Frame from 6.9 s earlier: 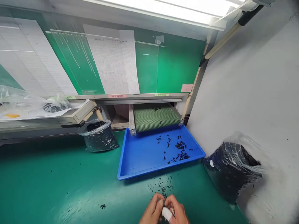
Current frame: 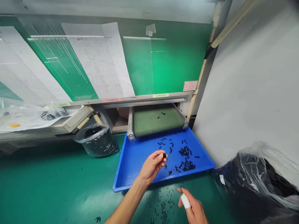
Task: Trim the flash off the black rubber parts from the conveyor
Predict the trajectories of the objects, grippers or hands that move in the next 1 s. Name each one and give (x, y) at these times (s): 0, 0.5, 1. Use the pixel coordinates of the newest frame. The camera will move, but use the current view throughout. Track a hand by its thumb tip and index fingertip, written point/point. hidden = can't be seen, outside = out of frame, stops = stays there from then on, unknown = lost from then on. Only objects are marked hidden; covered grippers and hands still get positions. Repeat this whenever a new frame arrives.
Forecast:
thin metal trimming tool: (182, 191) (168, 216) outside
small black rubber part: (164, 156) (159, 215) (155, 220)
left hand: (164, 154)/(164, 152) (158, 214)/(160, 206) (153, 218)/(160, 213)
right hand: (185, 202)/(176, 192) outside/(167, 215) outside/(161, 217)

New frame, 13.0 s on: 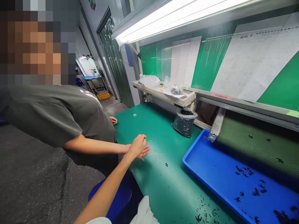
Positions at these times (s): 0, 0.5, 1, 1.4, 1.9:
left hand: (145, 135)/(145, 137) (141, 140)/(141, 139) (172, 164)/(175, 168) (203, 198)/(211, 201) (202, 193)/(215, 202)

